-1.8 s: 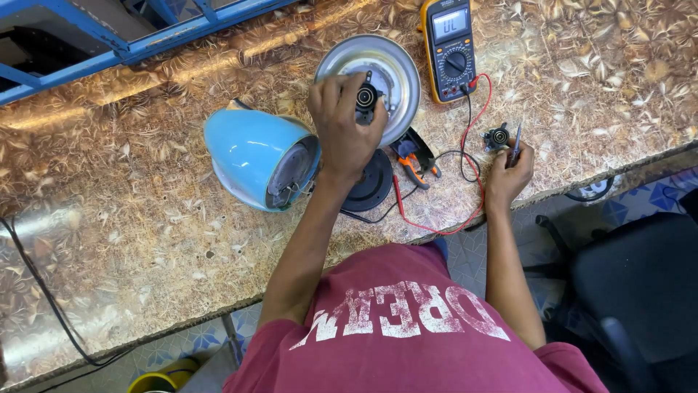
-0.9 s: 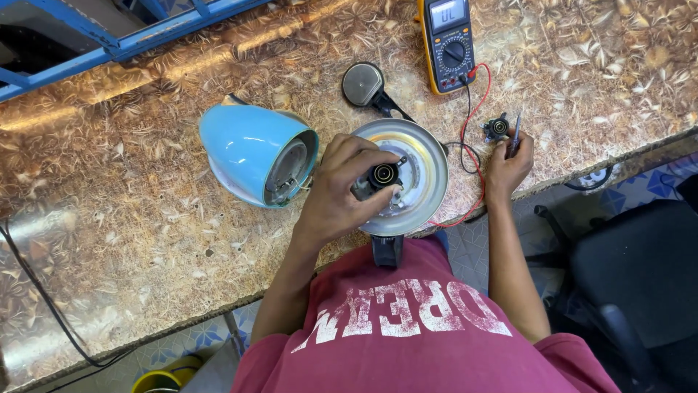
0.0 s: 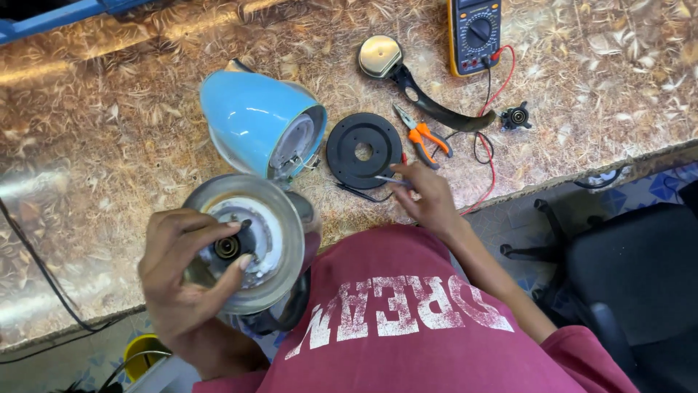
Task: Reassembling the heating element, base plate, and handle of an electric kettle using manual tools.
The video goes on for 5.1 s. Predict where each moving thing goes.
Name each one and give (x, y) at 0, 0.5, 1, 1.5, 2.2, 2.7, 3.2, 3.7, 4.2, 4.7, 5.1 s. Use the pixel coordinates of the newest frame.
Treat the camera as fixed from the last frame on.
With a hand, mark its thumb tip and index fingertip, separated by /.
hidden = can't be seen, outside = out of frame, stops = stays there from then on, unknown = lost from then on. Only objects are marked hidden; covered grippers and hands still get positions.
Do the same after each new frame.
stainless steel kettle body: (253, 242) (287, 211) (306, 185) (308, 178) (305, 178) (304, 180) stops
orange-handled pliers: (421, 134) (421, 134) (421, 134) (415, 126) (423, 112) (448, 116) (371, 187) (325, 200) (286, 196) (211, 219) (111, 248)
small clear-handled screwdriver: (395, 181) (368, 151) (444, 125) (427, 134) (427, 134) (427, 134) (427, 134) (427, 134) hidden hidden hidden
round black base plate: (363, 151) (366, 121) (360, 117) stops
left hand: (249, 255)/(230, 227) (292, 213)/(281, 192) (313, 192)/(304, 168) (316, 179)/(307, 159) (287, 178)/(298, 162) stops
right hand: (389, 187)/(391, 171) (374, 160)/(374, 145) (450, 144)/(446, 129) (407, 157)/(425, 130) (439, 126)/(440, 111) (494, 152)/(496, 112) (450, 158)/(465, 123) (419, 158)/(437, 141) (405, 162)/(420, 128) (369, 176)/(382, 144) (333, 178)/(331, 159)

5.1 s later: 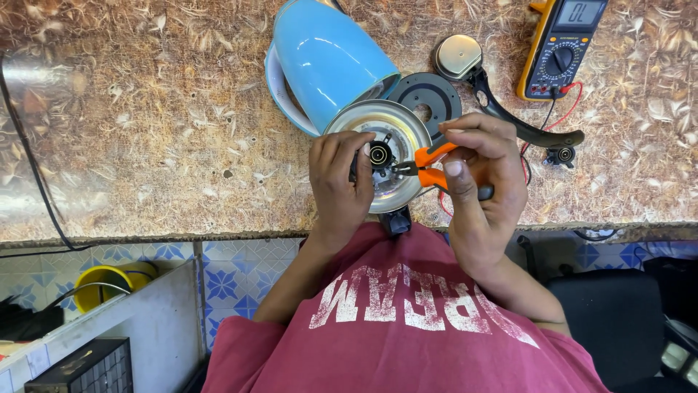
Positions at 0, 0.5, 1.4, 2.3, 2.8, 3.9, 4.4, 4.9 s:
orange-handled pliers: (432, 168) (413, 159) (444, 161) (433, 160) (424, 163) (485, 163) (514, 167) (477, 153)
right hand: (459, 160)/(453, 140) (422, 151)/(414, 125) (421, 185)/(391, 187) (482, 135)/(462, 105) (441, 137)/(415, 125) (578, 131)/(531, 106) (554, 164)/(563, 170) (485, 164)/(492, 160)

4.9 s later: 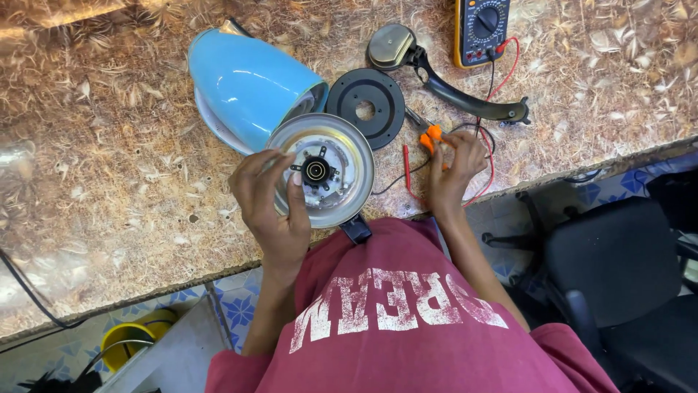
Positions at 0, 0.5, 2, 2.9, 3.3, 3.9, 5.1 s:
stainless steel kettle body: (320, 170) (314, 173) (340, 175) (343, 176) (342, 176) (346, 179) (381, 162)
left hand: (290, 174)/(294, 155) (262, 177)/(272, 147) (268, 189)/(277, 165) (276, 187)/(285, 166) (278, 185)/(289, 166) (293, 186)/(306, 174) (321, 183)/(290, 142)
right hand: (438, 146)/(443, 141) (401, 169)/(408, 146) (379, 202)/(389, 197) (389, 196)/(398, 198) (378, 195)/(385, 183) (368, 214)/(360, 198) (416, 173)/(436, 140)

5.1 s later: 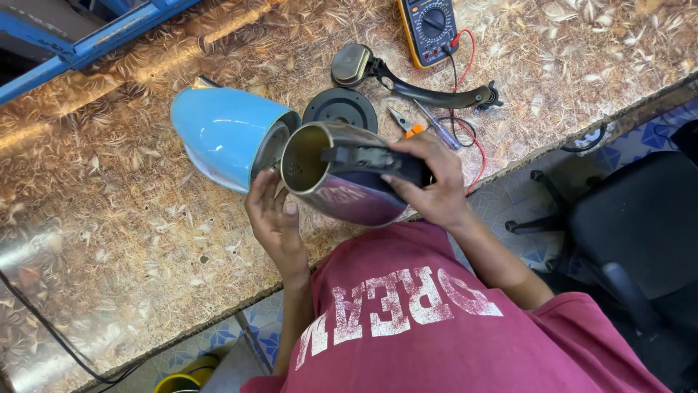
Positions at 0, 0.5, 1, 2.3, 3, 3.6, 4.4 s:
stainless steel kettle body: (347, 175) (335, 206) (312, 210) (325, 204) (309, 197) (314, 203) (329, 201)
kettle lid with black handle cover: (393, 83) (393, 83) (388, 84) (337, 158) (353, 135) (353, 140) (363, 152)
left hand: (293, 206)/(262, 175) (333, 218)/(313, 226) (334, 222)/(319, 231) (359, 212)/(339, 210) (312, 208)/(316, 203) (350, 218)/(338, 194) (338, 202)/(327, 186)
right hand: (383, 178)/(391, 144) (365, 195)/(357, 168) (418, 104)/(429, 84) (393, 161)/(390, 153) (396, 157)/(392, 153) (379, 159)/(377, 160) (365, 253)/(357, 227)

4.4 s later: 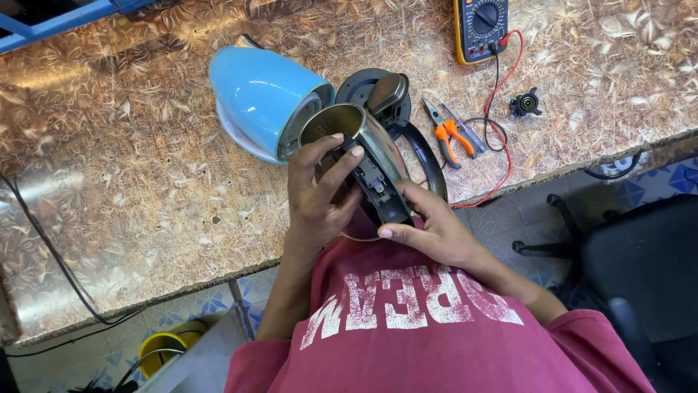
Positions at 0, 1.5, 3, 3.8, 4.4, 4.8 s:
stainless steel kettle body: (357, 169) (363, 177) (336, 170) (347, 162) (351, 175) (356, 169)
kettle lid with black handle cover: (401, 124) (401, 124) (405, 118) (403, 113) (369, 147) (374, 140)
left hand: (365, 172)/(360, 151) (348, 156)/(363, 137) (305, 200)/(353, 200) (384, 201)/(418, 187) (400, 177)/(417, 153) (405, 164)/(429, 138)
right hand: (383, 228)/(378, 202) (386, 205)/(366, 175) (384, 124)/(401, 118) (385, 113)/(380, 70) (363, 134)/(347, 107) (370, 150)/(360, 115)

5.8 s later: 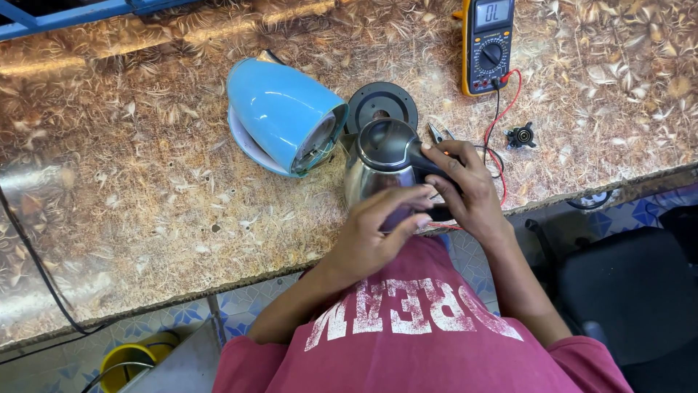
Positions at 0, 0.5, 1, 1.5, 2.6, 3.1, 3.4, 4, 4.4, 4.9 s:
stainless steel kettle body: (382, 180) (387, 186) (390, 186) (467, 218) (659, 168) (670, 150) (658, 114) outside (596, 70) (575, 62)
round black base plate: (382, 112) (382, 112) (382, 112) (382, 112) (382, 112) (414, 114) (397, 111) (463, 106) (521, 147) (512, 98)
kettle lid with black handle cover: (417, 159) (414, 168) (400, 166) (459, 182) outside outside outside outside outside (686, 8)
left hand: (427, 223)/(431, 189) (415, 184)/(408, 138) (406, 183)/(394, 140) (464, 195)/(449, 153) (573, 178)/(568, 167) (428, 139)/(416, 115) (417, 138)/(401, 107) (411, 125)/(418, 108) (473, 134)/(484, 122) (491, 127)/(484, 111)
right hand: (429, 178)/(424, 147) (457, 158)/(428, 163) (448, 153)/(428, 182) (538, 207)/(494, 185) outside outside outside outside (684, 113)/(687, 115) (643, 119)/(653, 111)

